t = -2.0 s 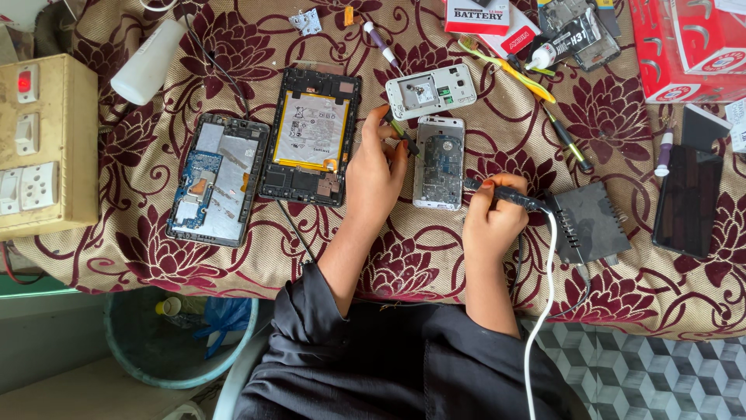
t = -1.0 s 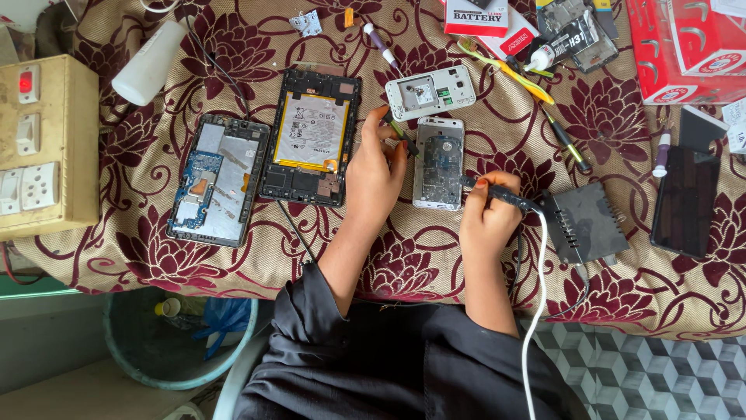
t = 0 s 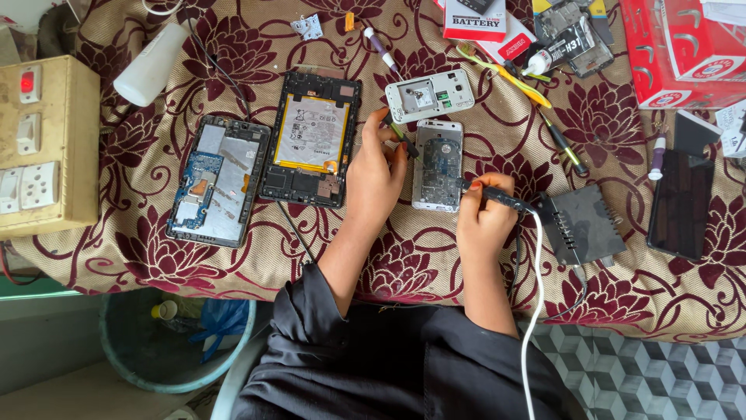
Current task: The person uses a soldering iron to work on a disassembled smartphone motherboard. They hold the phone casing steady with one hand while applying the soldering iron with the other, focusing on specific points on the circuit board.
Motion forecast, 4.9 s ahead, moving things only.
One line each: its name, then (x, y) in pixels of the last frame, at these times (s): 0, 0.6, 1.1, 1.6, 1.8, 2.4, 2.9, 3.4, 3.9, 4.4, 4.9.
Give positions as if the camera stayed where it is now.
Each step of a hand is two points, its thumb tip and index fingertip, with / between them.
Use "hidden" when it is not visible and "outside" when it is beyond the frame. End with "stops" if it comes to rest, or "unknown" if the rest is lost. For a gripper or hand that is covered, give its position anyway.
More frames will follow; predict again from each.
black soldering iron with white cord: (495, 195) (497, 196) (498, 197) (487, 197) (486, 194) (488, 196) (488, 198) (496, 195) (492, 174) (505, 196) (505, 193)
green and black precision screwdriver: (399, 132) (403, 132) (403, 133) (396, 130) (395, 130) (416, 106) (417, 141) (423, 126) (420, 110) stops
left hand: (400, 149)/(380, 111) (407, 149)/(385, 111) (405, 151)/(385, 112) (400, 149)/(379, 111) (402, 148)/(379, 111) (420, 122)/(403, 74) (416, 160)/(396, 107) (426, 142)/(406, 99) (420, 128)/(407, 80) (424, 130)/(411, 85) (428, 132)/(420, 84)

